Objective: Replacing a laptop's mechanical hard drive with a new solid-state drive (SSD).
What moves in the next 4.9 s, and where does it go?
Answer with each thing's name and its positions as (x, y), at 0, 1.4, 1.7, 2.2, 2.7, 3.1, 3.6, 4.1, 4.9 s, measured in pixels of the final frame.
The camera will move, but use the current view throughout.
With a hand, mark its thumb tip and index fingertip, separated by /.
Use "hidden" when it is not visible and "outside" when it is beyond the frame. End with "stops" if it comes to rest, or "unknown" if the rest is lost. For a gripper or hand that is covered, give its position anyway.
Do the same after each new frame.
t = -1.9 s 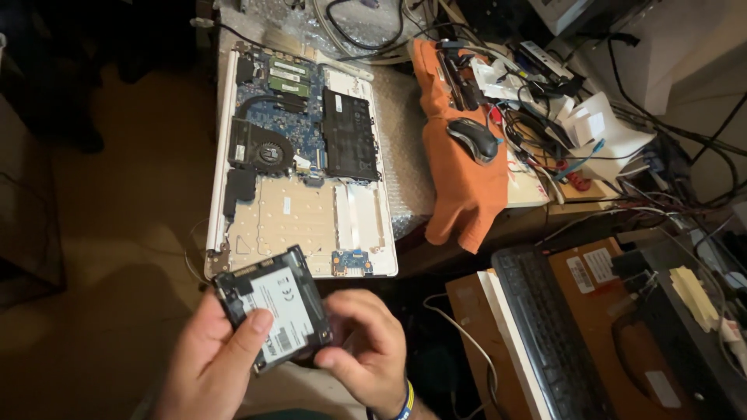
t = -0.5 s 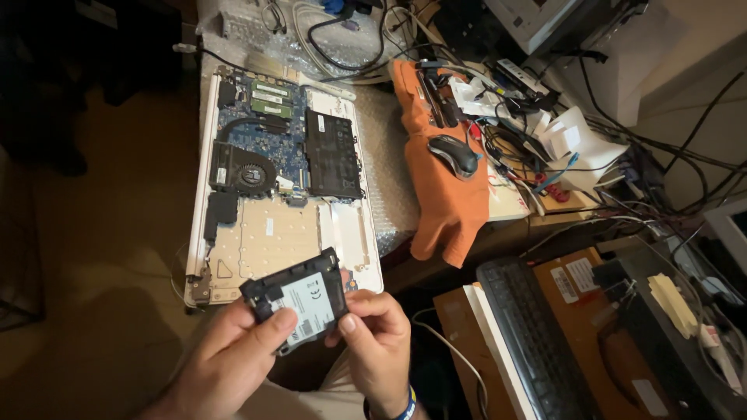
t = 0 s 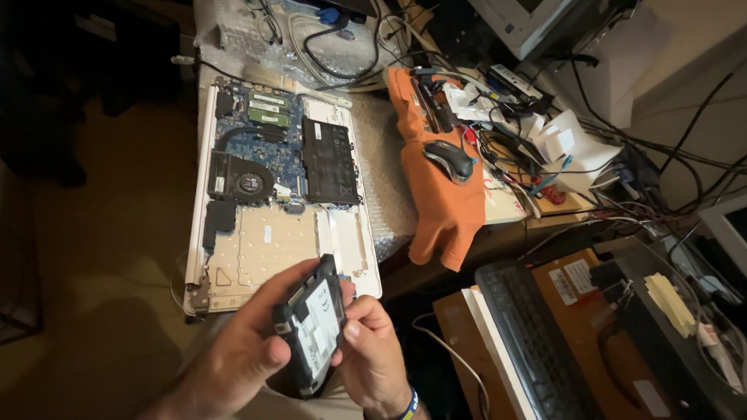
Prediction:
teal SSD in black mounting bracket: (313, 325) (317, 309) (315, 312) (310, 311) (309, 306) (298, 304) (277, 296) (278, 301) (284, 291)
left hand: (279, 348)/(319, 267) (290, 298)/(287, 277) (287, 303)/(285, 279) (291, 308)/(277, 287) (299, 304)/(269, 282) (292, 301)/(266, 282) (261, 287)/(242, 282) (261, 283)/(245, 274) (269, 264)/(255, 251)
right hand: (349, 324)/(351, 321) (360, 311)/(368, 281) (364, 304)/(367, 284) (348, 307)/(354, 290) (346, 298)/(351, 290) (333, 303)/(343, 278) (327, 323)/(338, 303) (339, 327)/(338, 317) (340, 325)/(337, 304)

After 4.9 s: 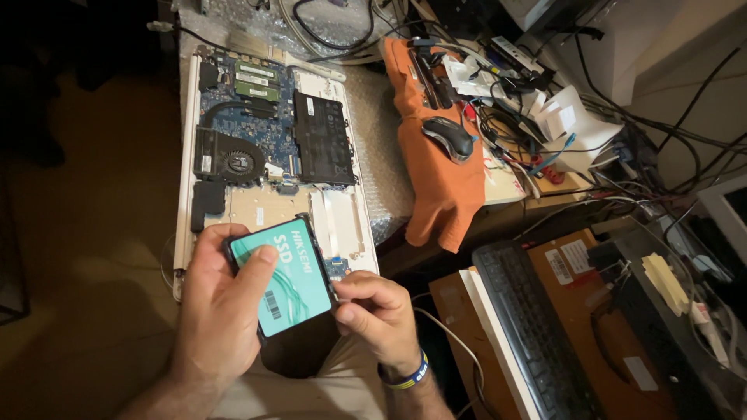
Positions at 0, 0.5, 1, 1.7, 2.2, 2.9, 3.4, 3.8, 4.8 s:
teal SSD in black mounting bracket: (281, 278) (279, 274) (297, 293) (305, 310) (307, 318) (318, 338) (317, 326) (317, 309) (312, 339)
left hand: (265, 250)/(249, 236) (263, 245)/(249, 235) (291, 273)/(278, 258) (298, 300)/(301, 276) (303, 320)/(297, 300) (311, 354)/(305, 334) (307, 337)/(303, 321) (313, 317)/(304, 291) (306, 313)/(304, 298)
right hand: (341, 311)/(336, 290) (330, 316)/(334, 292) (358, 306)/(348, 272) (343, 308)/(357, 276) (344, 316)/(351, 299) (348, 335)/(352, 309) (387, 361)/(383, 288) (340, 313)/(355, 258) (356, 319)/(360, 317)

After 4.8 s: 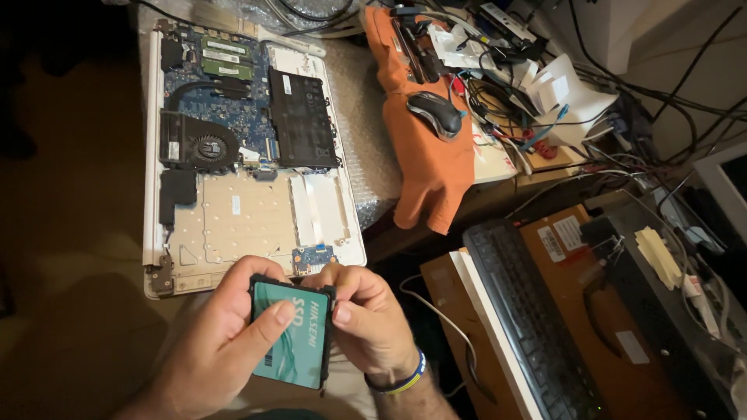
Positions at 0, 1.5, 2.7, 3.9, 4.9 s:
teal SSD in black mounting bracket: (291, 333) (329, 267) (269, 295) (254, 311) (233, 286)
left hand: (284, 306)/(283, 289) (288, 318)/(278, 273) (293, 288)/(269, 271) (276, 311)/(263, 299) (230, 267)/(210, 257)
right hand: (335, 311)/(341, 308) (339, 276)/(344, 246) (311, 299)/(294, 262) (312, 294)/(307, 280) (285, 309)/(302, 290)

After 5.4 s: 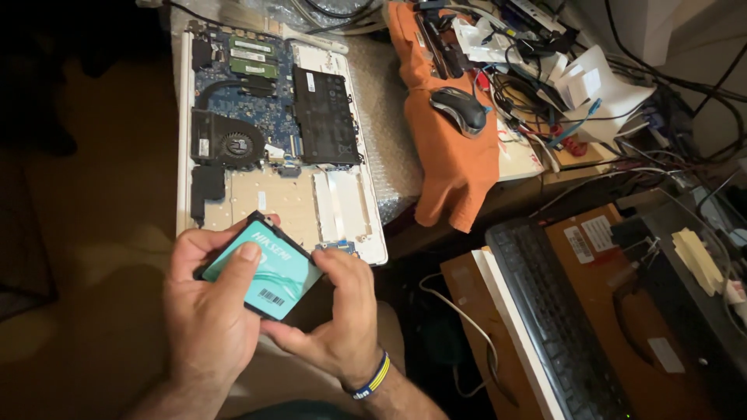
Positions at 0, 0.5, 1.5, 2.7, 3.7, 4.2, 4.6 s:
teal SSD in black mounting bracket: (260, 267) (295, 282) (344, 301) (329, 315) (344, 219) (361, 225) (349, 212)
left hand: (252, 250)/(237, 240) (281, 329)/(249, 205) (381, 355)/(289, 242) (292, 353)/(343, 260) (299, 245)/(337, 180) (308, 183)/(342, 167) (318, 190)/(349, 181)
right hand: (264, 330)/(320, 259) (310, 341)/(329, 259) (381, 324)/(327, 276) (388, 307)/(321, 302) (336, 254)/(376, 208) (351, 254)/(390, 220) (334, 238)/(378, 208)

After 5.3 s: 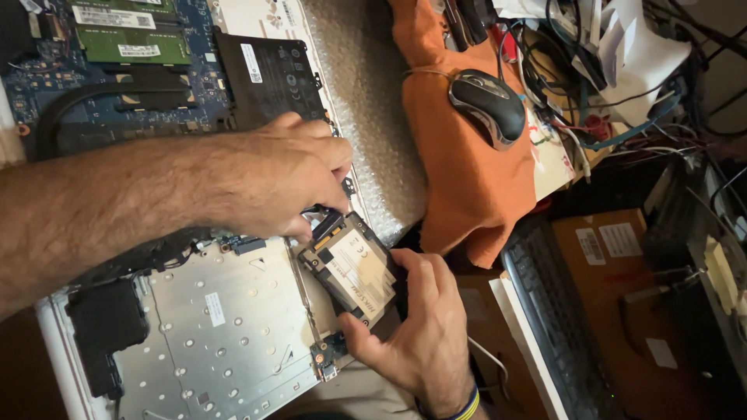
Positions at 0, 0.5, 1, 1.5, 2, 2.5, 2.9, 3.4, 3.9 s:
left hand: (305, 254)/(341, 219) (305, 241)/(326, 225) (309, 221)/(310, 238) (310, 223)/(309, 239) (315, 239)/(315, 229) (315, 243)/(314, 240) (303, 229)/(306, 230) (297, 233)/(295, 239) (286, 247)/(300, 221)

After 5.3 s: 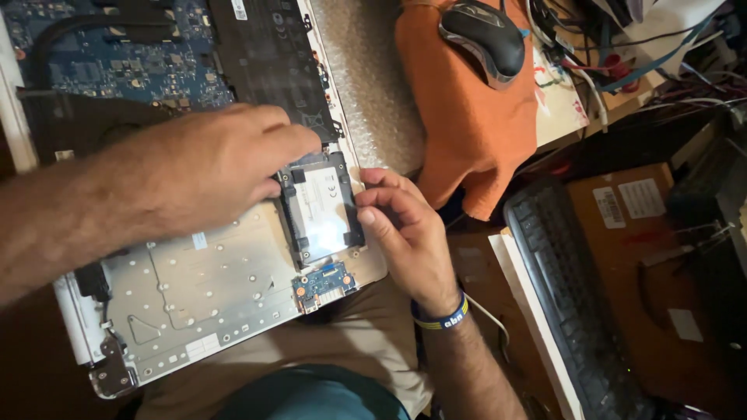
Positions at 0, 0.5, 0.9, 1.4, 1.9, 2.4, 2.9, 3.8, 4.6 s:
left hand: (273, 198)/(303, 161) (286, 242)/(320, 170) (289, 245)/(316, 205) (293, 255)/(316, 168) (290, 248)/(307, 157) (289, 242)/(312, 157) (289, 240)/(316, 158) (282, 239)/(314, 151) (283, 243)/(320, 168)
right hand: (361, 213)/(359, 202) (334, 251)/(358, 205) (339, 257)/(360, 204) (339, 264)/(360, 197) (361, 182)/(348, 160) (356, 188)/(350, 158) (346, 193)/(352, 153) (372, 242)/(348, 147) (371, 264)/(341, 150)

